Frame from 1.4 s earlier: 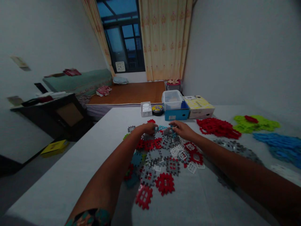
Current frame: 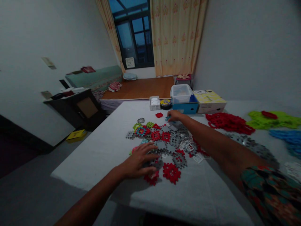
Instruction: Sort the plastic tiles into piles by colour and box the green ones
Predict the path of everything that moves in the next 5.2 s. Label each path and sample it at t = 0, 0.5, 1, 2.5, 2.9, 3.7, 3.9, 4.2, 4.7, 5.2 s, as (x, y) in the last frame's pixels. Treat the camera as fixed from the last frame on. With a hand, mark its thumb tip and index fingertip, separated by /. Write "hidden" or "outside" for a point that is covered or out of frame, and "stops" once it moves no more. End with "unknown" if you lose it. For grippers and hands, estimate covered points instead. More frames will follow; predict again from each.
red square window tile: (151, 176) hidden hidden (151, 161) stops
left hand: (154, 170)/(161, 157) (171, 167)/(178, 159) (162, 153)/(168, 148) (171, 137)/(176, 133) (159, 124)/(163, 119) (136, 133)/(137, 132) (136, 138)/(139, 137) (143, 147)/(146, 147) (153, 150)/(155, 152) (146, 131)/(148, 131)
right hand: (168, 122)/(167, 118) (182, 133)/(176, 124) (188, 146)/(178, 134) (199, 130)/(196, 127) (185, 132)/(180, 125) (151, 142)/(146, 138) (156, 145)/(152, 145) (170, 145)/(163, 137) (185, 142)/(179, 136) (182, 137)/(178, 134)

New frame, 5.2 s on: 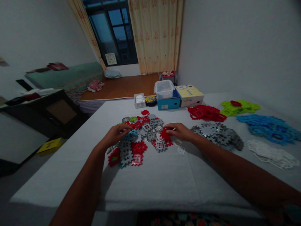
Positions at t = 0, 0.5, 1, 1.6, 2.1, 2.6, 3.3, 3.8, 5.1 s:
grey lattice tile: (126, 154) (126, 154) (126, 154) (126, 154) (126, 154) (126, 154) (126, 154) (126, 154) (123, 163)
left hand: (130, 131)/(132, 130) (133, 132)/(135, 130) (135, 135)/(137, 133) (134, 135)/(136, 133) (133, 135)/(136, 131) (122, 132)/(122, 129) (127, 134)/(126, 130) (138, 136)/(134, 123) (130, 131)/(133, 127)
right hand: (167, 132)/(163, 130) (196, 109)/(194, 107) (166, 141)/(162, 137) (169, 142)/(169, 139) (169, 141)/(166, 140) (173, 137)/(167, 135) (257, 129)/(258, 130) unknown

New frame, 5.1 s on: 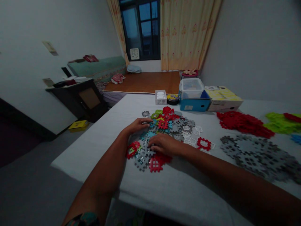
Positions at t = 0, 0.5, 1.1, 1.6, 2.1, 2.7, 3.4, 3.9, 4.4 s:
small red square tile: (163, 125) (163, 125) (160, 129) (175, 116) (241, 109) hidden hidden hidden hidden
grey square tile: hidden hidden hidden hidden hidden hidden (176, 126) (193, 126) (223, 126)
left hand: (150, 126)/(153, 122) (150, 127)/(152, 123) (151, 129)/(155, 124) (153, 128)/(156, 123) (153, 130)/(155, 120) (165, 166)/(173, 161) (154, 122)/(155, 122) (134, 130)/(136, 130) (147, 137)/(149, 137)
right hand: (153, 146)/(149, 144) (159, 137)/(151, 134) (165, 130)/(162, 125) (182, 118)/(179, 117) (237, 108)/(237, 106) (186, 139)/(181, 138) (175, 133)/(173, 128) (198, 127)/(194, 125) (230, 126)/(225, 124)

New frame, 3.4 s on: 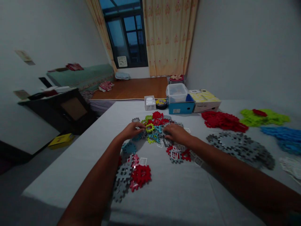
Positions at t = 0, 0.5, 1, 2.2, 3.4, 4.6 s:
red square frame tile: (193, 144) (193, 144) (193, 144) (179, 128) hidden hidden
grey square tile: (166, 131) (182, 129) (207, 126) hidden hidden hidden
left hand: (144, 129)/(146, 129) (124, 139)/(126, 139) (137, 145)/(140, 145) (163, 145)/(170, 139) (168, 137)/(174, 135) (168, 136)/(170, 132)
right hand: (166, 137)/(163, 133) (185, 130)/(182, 128) (212, 126)/(209, 124) (182, 128)/(179, 127) (183, 136)/(183, 138) (207, 134)/(203, 132)

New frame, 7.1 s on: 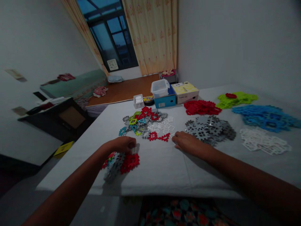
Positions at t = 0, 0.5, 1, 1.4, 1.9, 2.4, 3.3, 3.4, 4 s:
white square window tile: (175, 144) (176, 140) (253, 130) hidden hidden hidden hidden hidden hidden
small white square frame tile: (134, 149) (134, 148) (157, 129) (209, 139) (258, 130) hidden hidden hidden hidden
left hand: (128, 153)/(134, 149) (130, 152)/(133, 147) (158, 130)/(157, 131) (203, 141)/(201, 140) (153, 126)/(154, 124) (155, 133)/(158, 128) (147, 135)/(154, 130) (147, 135)/(153, 130) (147, 136)/(150, 130)
right hand: (177, 147)/(175, 144) (180, 142)/(175, 139) (258, 128)/(254, 127) (210, 139)/(205, 135) (256, 132)/(254, 128) (189, 130)/(185, 128) (174, 139)/(173, 139) stops

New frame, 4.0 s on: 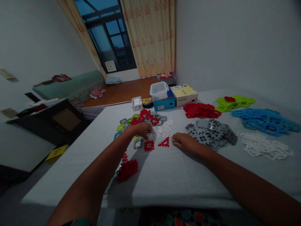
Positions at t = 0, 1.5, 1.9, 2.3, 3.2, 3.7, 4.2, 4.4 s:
left hand: (146, 140)/(149, 134) (146, 131)/(150, 131) (134, 149)/(141, 139) (134, 138)/(139, 137) (144, 137)/(147, 133) (115, 156)/(119, 150) (116, 160)/(119, 151) (131, 147)/(135, 144)
right hand: (175, 144)/(174, 145) (183, 133)/(180, 132) (151, 152)/(149, 145) (150, 139)/(147, 136) (161, 133)/(159, 133) unknown

